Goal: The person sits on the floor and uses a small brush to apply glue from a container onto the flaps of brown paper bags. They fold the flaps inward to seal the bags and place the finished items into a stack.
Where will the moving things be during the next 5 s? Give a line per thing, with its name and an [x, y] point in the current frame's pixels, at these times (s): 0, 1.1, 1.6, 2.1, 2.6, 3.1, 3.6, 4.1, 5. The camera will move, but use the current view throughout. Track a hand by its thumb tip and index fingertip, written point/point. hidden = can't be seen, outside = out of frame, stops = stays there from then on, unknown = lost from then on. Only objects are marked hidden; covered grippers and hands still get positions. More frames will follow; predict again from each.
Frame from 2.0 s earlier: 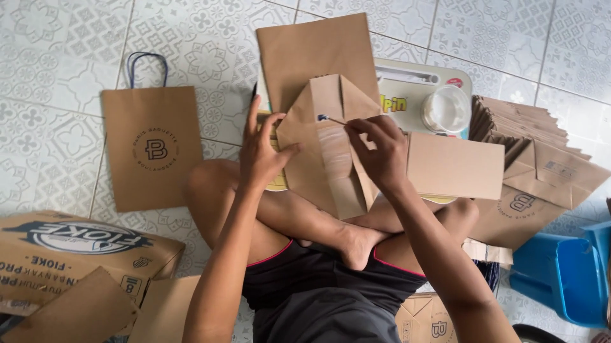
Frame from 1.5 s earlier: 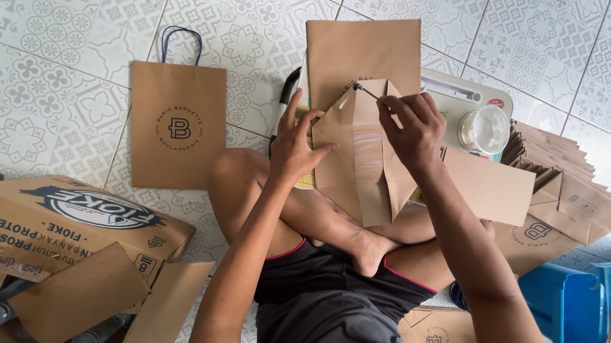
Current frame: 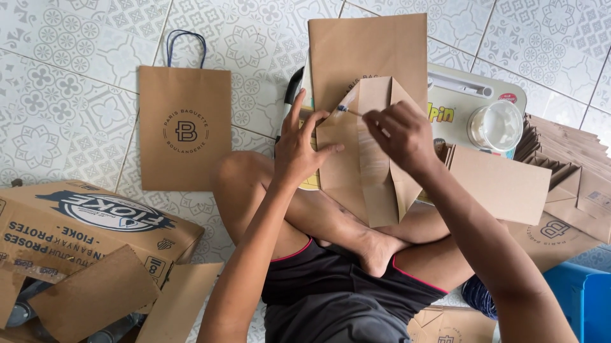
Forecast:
brown paper bag with open bottom flaps: [368, 114] [370, 115] [371, 116] [371, 115] [371, 115] [369, 115] [370, 114] [369, 114] [356, 129]
small blue-tipped glue brush: [352, 112] [337, 132] [344, 127] [345, 126] [349, 121] [369, 93] [338, 132] [352, 118] [505, 133]
left hand: [343, 147]/[327, 116] [344, 149]/[331, 112] [344, 149]/[332, 113] [344, 148]/[332, 113] [344, 149]/[333, 112] [343, 149]/[332, 113] [344, 149]/[332, 112] [343, 150]/[331, 113] [340, 177]/[313, 169]
right hand: [371, 116]/[369, 117] [351, 144]/[349, 144] [356, 136]/[356, 137] [355, 137]/[356, 139] [365, 129]/[363, 129] [382, 103]/[382, 104] [352, 140]/[351, 143] [367, 124]/[365, 123] [514, 142]/[517, 140]

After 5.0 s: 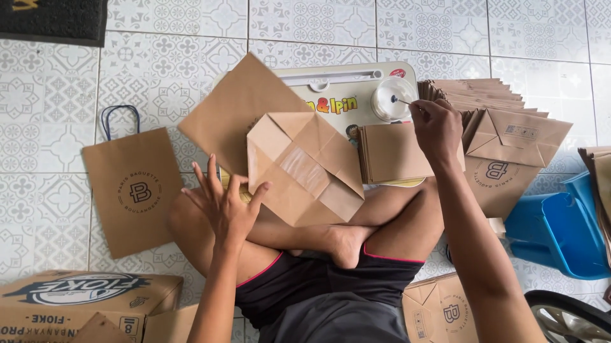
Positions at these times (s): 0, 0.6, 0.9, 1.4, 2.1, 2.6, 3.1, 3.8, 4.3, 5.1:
small blue-tipped glue brush: [403, 102] [398, 107] [398, 105] [409, 101] [284, 139] [268, 143] [276, 133] [275, 133] [270, 144] [269, 146]
left hand: [269, 184]/[246, 186] [236, 127]/[249, 106] [214, 115]/[269, 109] [248, 109]/[279, 115] [265, 111]/[280, 114] [269, 122]/[283, 126] [269, 122]/[282, 125] [266, 116]/[279, 124] [266, 125]/[277, 132] [264, 128]/[274, 135]
right hand: [413, 107]/[415, 104] [406, 112]/[407, 110] [407, 111]/[408, 110] [421, 110]/[423, 107] [295, 147]/[296, 144] [280, 153]/[280, 153] [285, 146]/[290, 150] [289, 141]/[291, 145] [281, 155]/[283, 162] [281, 158]/[286, 165]

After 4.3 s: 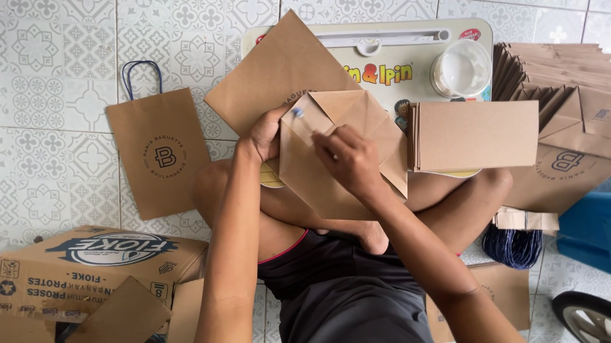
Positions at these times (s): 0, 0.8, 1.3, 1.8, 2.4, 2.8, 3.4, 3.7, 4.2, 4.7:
brown paper bag with open bottom flaps: [309, 116] [312, 115] [311, 116] [315, 115] [313, 117] [315, 118] [312, 120] [302, 133] [306, 138] [307, 135]
small blue-tipped glue brush: [306, 123] [306, 126] [308, 124] [323, 109] [304, 127] [316, 113] [342, 115] [469, 84] stops
left hand: [302, 98]/[314, 106] [300, 102]/[310, 109] [299, 95]/[312, 102] [288, 84]/[321, 106] [278, 70]/[329, 93] [278, 76]/[326, 100] [270, 85]/[315, 105] [248, 102]/[294, 102] [267, 115]/[295, 114] [292, 106]/[311, 102]
right hand: [319, 136]/[321, 145] [318, 140]/[324, 148] [323, 135]/[327, 141] [333, 124]/[337, 133] [319, 141]/[323, 144] [328, 129]/[332, 135] [355, 133]/[355, 137] [475, 100]/[480, 98] [478, 90]/[480, 89] [480, 88]/[481, 87]

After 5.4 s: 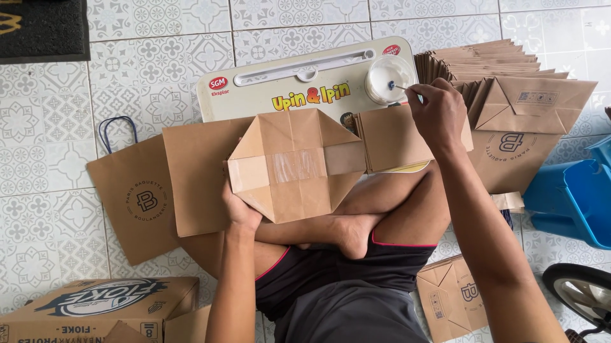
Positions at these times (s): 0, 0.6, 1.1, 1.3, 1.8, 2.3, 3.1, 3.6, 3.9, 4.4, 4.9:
brown paper bag with open bottom flaps: [262, 172] [265, 165] [267, 161] stops
small blue-tipped glue brush: [400, 88] [393, 94] [264, 139] [271, 125] [266, 131] [257, 140] [246, 150] [265, 131] [254, 149] [268, 126] [272, 126]
left hand: [221, 155]/[243, 140] [226, 136]/[253, 124] [238, 136]/[257, 139] [239, 142]/[253, 140] [242, 148]/[253, 147] [241, 151]/[252, 149] [240, 154]/[253, 151] [240, 157]/[256, 154] [239, 157]/[255, 154] [241, 137]/[256, 137] [246, 131]/[259, 139]
right hand: [411, 94]/[411, 92] [408, 101]/[404, 104] [278, 141]/[279, 140] [284, 128]/[285, 129] [283, 136]/[280, 138] [275, 148]/[272, 148] [266, 157]/[262, 160] [283, 137]/[284, 142] [272, 153]/[270, 155] [284, 132]/[282, 133] [288, 131]/[284, 132]

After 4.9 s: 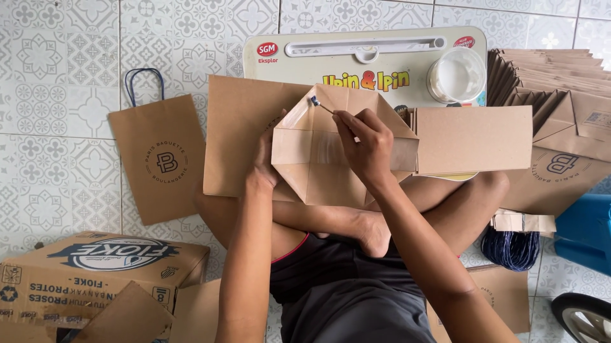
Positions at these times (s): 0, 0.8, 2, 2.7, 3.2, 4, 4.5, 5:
small blue-tipped glue brush: [325, 108] [294, 133] [288, 145] [381, 204] [409, 216] [408, 216] [405, 214] [404, 213]
left hand: [294, 109]/[305, 119] [283, 116]/[294, 121] [286, 116]/[294, 124] [283, 125]/[297, 127] [326, 133]/[326, 106] [340, 135]/[337, 109] [347, 138]/[345, 129] [349, 159]/[347, 126]
right hand: [340, 116]/[337, 116] [309, 141]/[307, 140] [306, 153]/[304, 153] [394, 210]/[393, 204] [420, 222]/[414, 218] [420, 223]/[412, 218] stops

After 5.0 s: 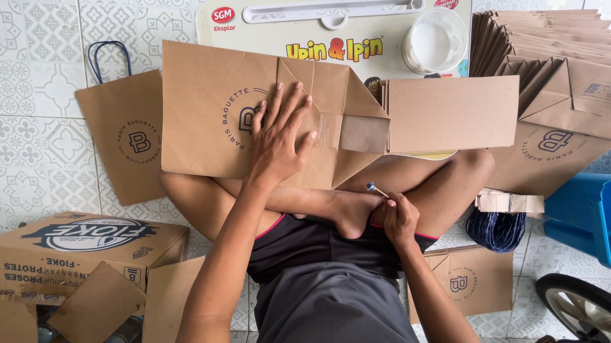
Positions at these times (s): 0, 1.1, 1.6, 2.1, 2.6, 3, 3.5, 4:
brown paper bag with open bottom flaps: [270, 117] [261, 125] [259, 124] [260, 105] stops
left hand: [313, 135]/[310, 98] [302, 144]/[296, 99] [293, 169]/[295, 101] [301, 140]/[299, 76] [309, 126]/[299, 78] [315, 113]/[299, 81] [301, 135]/[298, 103] [294, 150]/[300, 115]

